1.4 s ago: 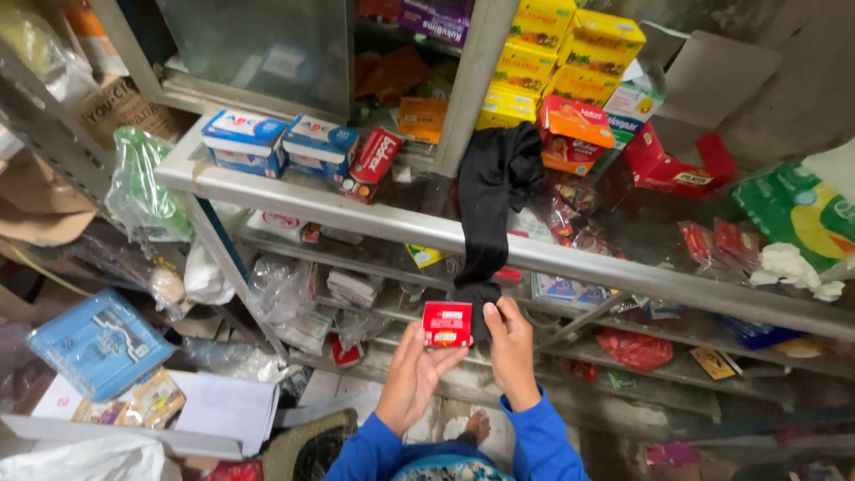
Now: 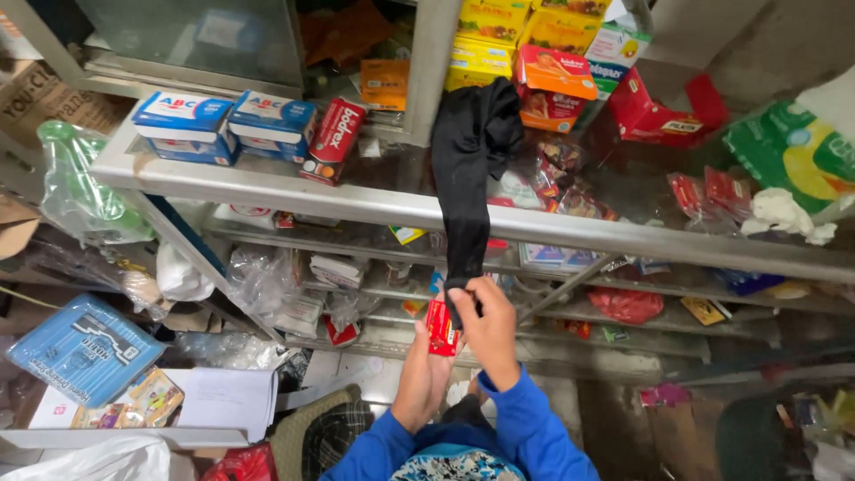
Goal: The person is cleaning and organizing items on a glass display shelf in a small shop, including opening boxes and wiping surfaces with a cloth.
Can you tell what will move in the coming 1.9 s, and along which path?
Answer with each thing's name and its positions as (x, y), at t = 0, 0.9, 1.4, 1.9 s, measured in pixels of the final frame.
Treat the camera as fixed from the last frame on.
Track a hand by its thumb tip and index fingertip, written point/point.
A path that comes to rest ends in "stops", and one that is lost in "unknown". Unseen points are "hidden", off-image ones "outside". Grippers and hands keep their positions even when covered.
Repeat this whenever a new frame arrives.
small red box: (442, 327) (440, 322) (514, 276) (531, 256)
crumpled white tissue: (784, 215) (784, 215) (815, 199) (507, 265)
left hand: (416, 320)/(446, 298) (417, 310)/(437, 300) (484, 261)/(511, 248) (489, 263)/(526, 242)
right hand: (457, 291)/(464, 304) (693, 251)/(699, 243) (793, 221)/(791, 212) (523, 291)/(516, 283)

